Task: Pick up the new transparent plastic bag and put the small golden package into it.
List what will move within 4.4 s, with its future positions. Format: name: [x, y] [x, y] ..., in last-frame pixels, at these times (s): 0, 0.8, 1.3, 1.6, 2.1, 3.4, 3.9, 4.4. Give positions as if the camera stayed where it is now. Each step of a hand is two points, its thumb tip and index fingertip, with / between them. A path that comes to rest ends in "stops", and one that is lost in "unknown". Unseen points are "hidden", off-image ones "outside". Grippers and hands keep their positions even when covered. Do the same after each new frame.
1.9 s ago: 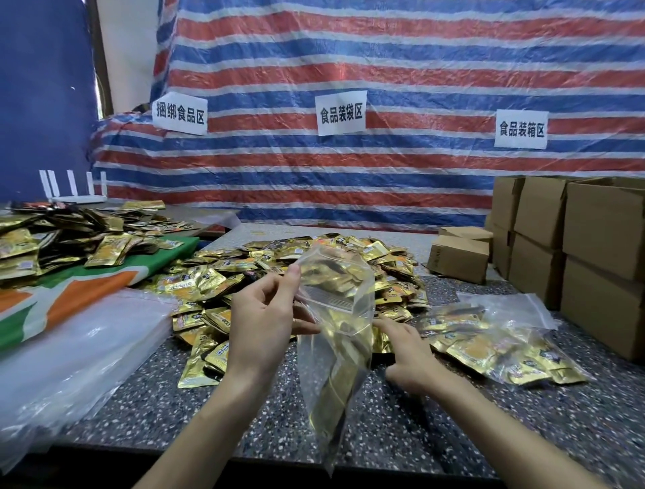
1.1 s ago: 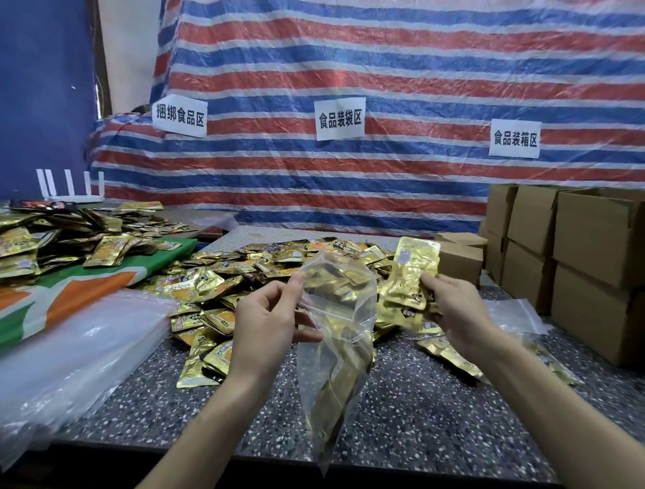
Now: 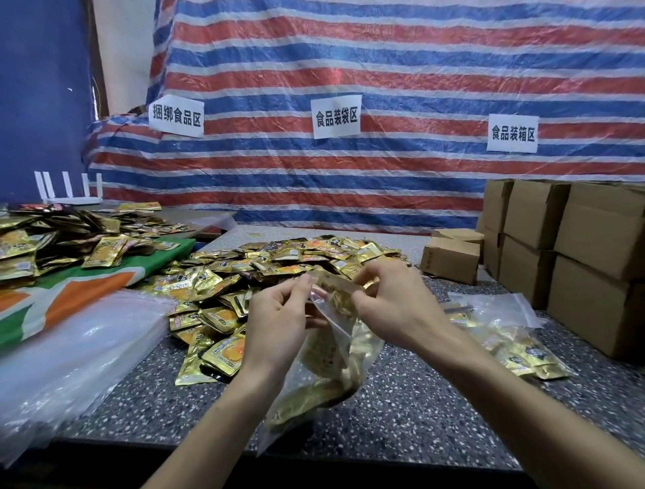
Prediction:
transparent zip bag: [328, 363] [321, 340] [323, 341] [324, 341] [327, 340] [328, 354] [329, 357] [339, 346]
bunch of golden packets: [335, 328] [326, 360] [334, 366] [345, 368] [347, 370] [338, 374] [341, 375] [349, 374]
left hand: [309, 271]/[333, 296] [271, 249]/[296, 277] [281, 266]/[295, 269] [273, 271]/[277, 261] [273, 264]/[278, 263] [310, 264]/[316, 265] [313, 266]/[315, 268] [306, 263]/[312, 263]
right hand: [353, 294]/[348, 293] [351, 288]/[347, 292] [363, 301]/[368, 295] [385, 290]/[376, 281] [393, 279]/[388, 256] [318, 266]/[316, 270] [321, 272]/[325, 276] [355, 278]/[358, 283]

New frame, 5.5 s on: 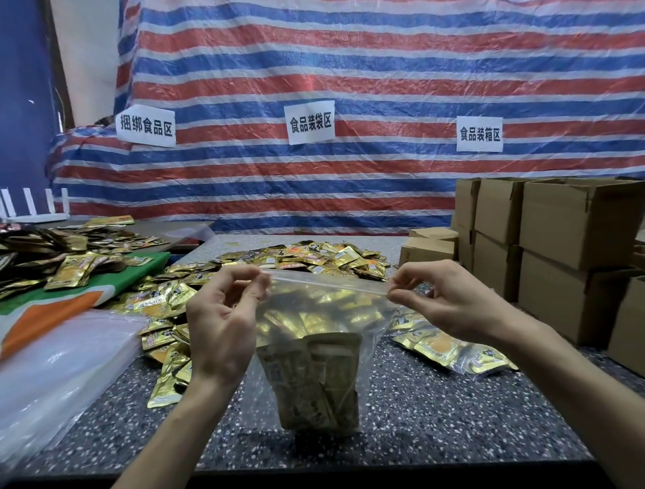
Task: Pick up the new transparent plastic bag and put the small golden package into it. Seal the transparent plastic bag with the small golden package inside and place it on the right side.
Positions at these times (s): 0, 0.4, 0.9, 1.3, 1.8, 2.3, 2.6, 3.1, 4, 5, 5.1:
transparent zip bag: [314, 351] [323, 351] [355, 354] [444, 289] [451, 323] [426, 315] stops
bunch of golden packets: [324, 381] [332, 384] [340, 387] [426, 304] [428, 334] [423, 321] stops
transparent zip bag: hidden hidden hidden hidden hidden hidden [17, 397] [24, 388] [315, 341] [302, 342] [297, 339]
left hand: [265, 274]/[269, 275] [269, 273]/[274, 276] [318, 275]/[327, 278] [338, 309]/[341, 291] [370, 311]/[380, 307] [240, 342]/[244, 333] [137, 358]/[136, 347] [80, 369]/[57, 390] [339, 374]/[343, 374] [265, 329]/[278, 348] [258, 329]/[274, 346]
right hand: [386, 295]/[389, 301] [398, 299]/[406, 303] [350, 402]/[344, 379] [436, 292]/[428, 298] [437, 287]/[420, 306] [334, 340]/[329, 357] [334, 350]/[329, 368] [338, 349]/[330, 366] [332, 354]/[333, 356] [370, 325]/[359, 342] [343, 342]/[354, 336]

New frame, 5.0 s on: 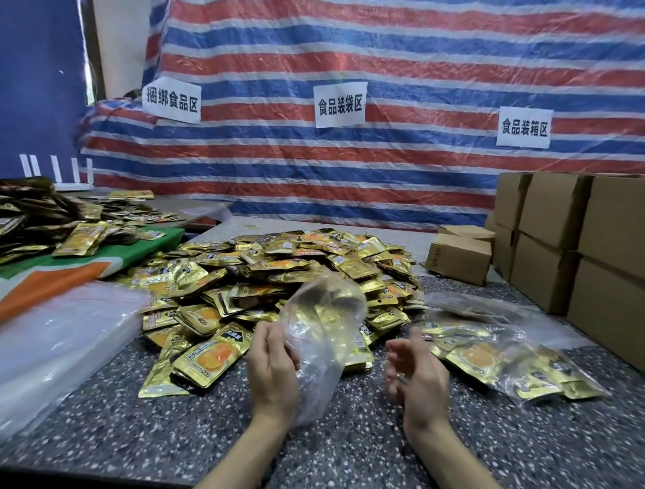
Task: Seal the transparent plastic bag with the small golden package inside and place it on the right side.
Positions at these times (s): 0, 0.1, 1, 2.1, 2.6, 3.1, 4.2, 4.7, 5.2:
transparent zip bag: [321, 343] [314, 339] [330, 342] [321, 341] [310, 341] [321, 349] [336, 363] [319, 382] [322, 383]
bunch of golden packets: [355, 348] [355, 348] [426, 287] [319, 316] [309, 348] [326, 360] [332, 386] [324, 396] [317, 394]
bunch of golden packets: hidden hidden hidden hidden hidden hidden [378, 323] [348, 361] [334, 382]
left hand: [277, 321]/[290, 344] [269, 320]/[285, 342] [299, 323]/[306, 344] [291, 328]/[302, 342] [276, 327]/[291, 338] [276, 321]/[289, 332] [293, 322]/[308, 339] [317, 311]/[320, 337] [326, 322]/[318, 346]
right hand: [400, 328]/[384, 346] [364, 344]/[377, 338] [451, 279]/[457, 280] [364, 295]/[363, 281] [331, 360]/[334, 338] [354, 320]/[352, 312] [410, 312]/[395, 314] [348, 356]/[353, 359] [323, 402]/[323, 383]

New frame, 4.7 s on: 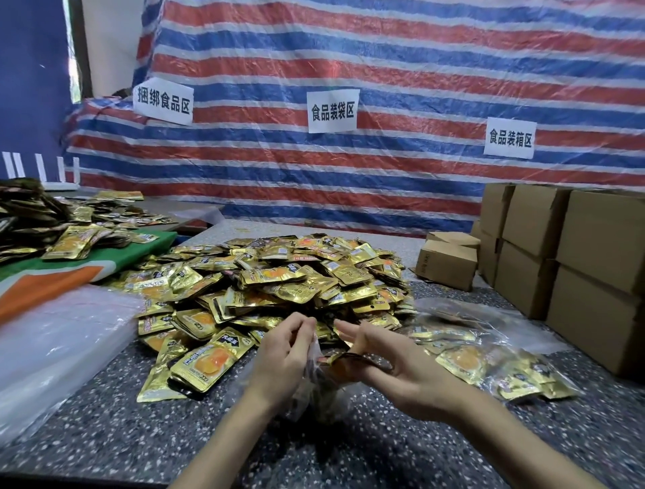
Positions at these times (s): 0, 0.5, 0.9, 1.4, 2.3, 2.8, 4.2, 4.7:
transparent zip bag: [317, 388] [321, 388] [303, 386] [314, 371] [330, 335] [321, 332] [329, 344] [326, 349]
bunch of golden packets: [322, 401] [316, 398] [311, 396] [304, 393] [328, 360] [317, 355] [342, 367] [336, 375]
bunch of golden packets: [345, 367] [331, 388] [328, 383] [325, 349] [332, 346] [327, 344] [348, 381] [340, 390]
left hand: [314, 318]/[316, 343] [322, 329]/[315, 352] [302, 401]/[281, 397] [296, 339]/[295, 348] [305, 275]/[304, 290] [280, 277]/[279, 273] [271, 280]/[279, 274] [275, 267]/[279, 268]
right hand: [346, 362]/[350, 365] [320, 407]/[320, 389] [328, 394]/[317, 377] [339, 339]/[334, 342] [342, 310]/[337, 287] [378, 320]/[379, 322] [405, 289]/[395, 276] [398, 286]/[395, 267]

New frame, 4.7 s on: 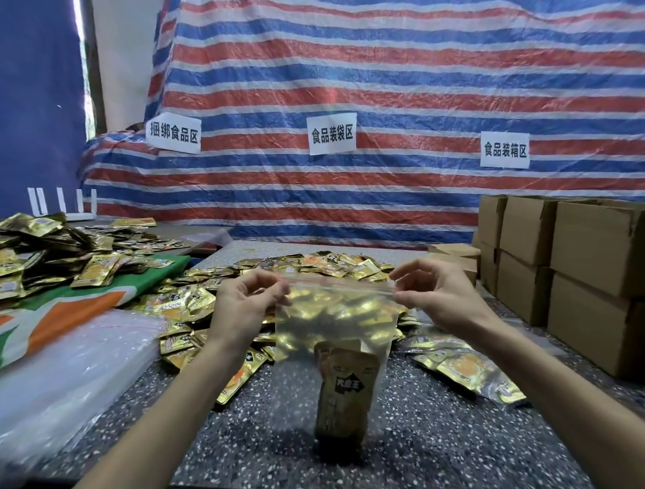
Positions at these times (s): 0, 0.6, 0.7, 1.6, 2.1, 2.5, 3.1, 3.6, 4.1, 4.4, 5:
transparent zip bag: [333, 358] [334, 363] [333, 365] [329, 368] [331, 367] [332, 365] [334, 361] [342, 361] [375, 380] [440, 287] [455, 317]
bunch of golden packets: [343, 381] [347, 378] [345, 380] [344, 384] [345, 383] [345, 384] [346, 382] [351, 381] [368, 398] [432, 310] [459, 317]
bunch of golden packets: [347, 395] [342, 398] [342, 399] [340, 402] [342, 403] [342, 401] [342, 401] [346, 401] [365, 403] [429, 310] [459, 317]
left hand: [284, 286]/[288, 287] [306, 287]/[306, 290] [303, 287]/[302, 290] [307, 288]/[309, 295] [308, 289]/[310, 296] [304, 287]/[307, 292] [294, 285]/[298, 291] [301, 283]/[307, 290] [407, 303]/[410, 303] [405, 311]/[401, 281] [390, 347]/[397, 345]
right hand: [395, 299]/[391, 282] [309, 286]/[315, 288] [307, 286]/[313, 289] [312, 286]/[311, 292] [324, 295]/[332, 302] [354, 301]/[359, 309] [395, 312]/[395, 319] [407, 326]/[420, 330] [372, 396]/[369, 381] [434, 316]/[435, 299] [473, 337]/[469, 315]

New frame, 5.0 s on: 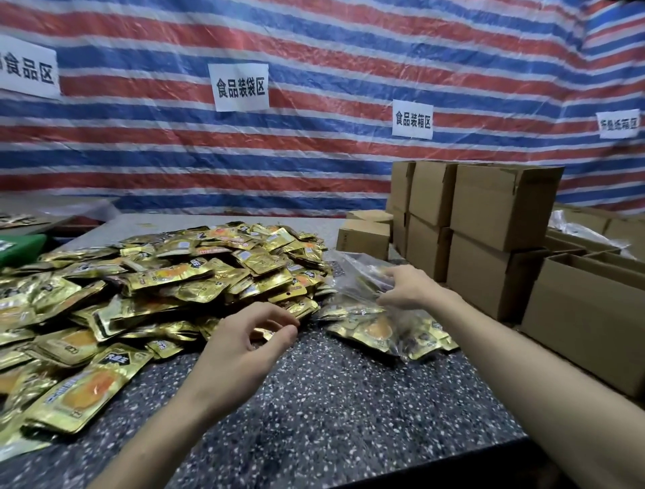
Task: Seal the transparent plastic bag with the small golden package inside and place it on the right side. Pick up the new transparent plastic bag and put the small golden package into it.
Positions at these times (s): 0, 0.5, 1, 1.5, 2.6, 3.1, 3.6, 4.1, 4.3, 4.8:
transparent zip bag: hidden hidden outside outside [203, 386] [208, 385] [224, 373] [216, 379] [212, 376] [205, 401]
bunch of golden packets: [89, 389] [89, 389] [89, 389] [89, 389] [89, 389] [89, 389] [89, 389] [89, 377] [79, 367] [181, 330]
left hand: [294, 327]/[301, 324] [208, 354]/[214, 343] outside outside [233, 357]/[254, 390] [248, 376]/[244, 404] [195, 352]/[195, 368] [102, 408]/[69, 361] [95, 372]/[67, 331] [202, 333]/[192, 291]
right hand: [384, 300]/[381, 279] [258, 337]/[261, 336] [243, 366]/[240, 370] [243, 369]/[240, 373] [246, 362]/[246, 366] [239, 365]/[245, 374] [279, 338]/[276, 357] [269, 339]/[268, 355] [265, 344]/[264, 359] [243, 347]/[243, 372]

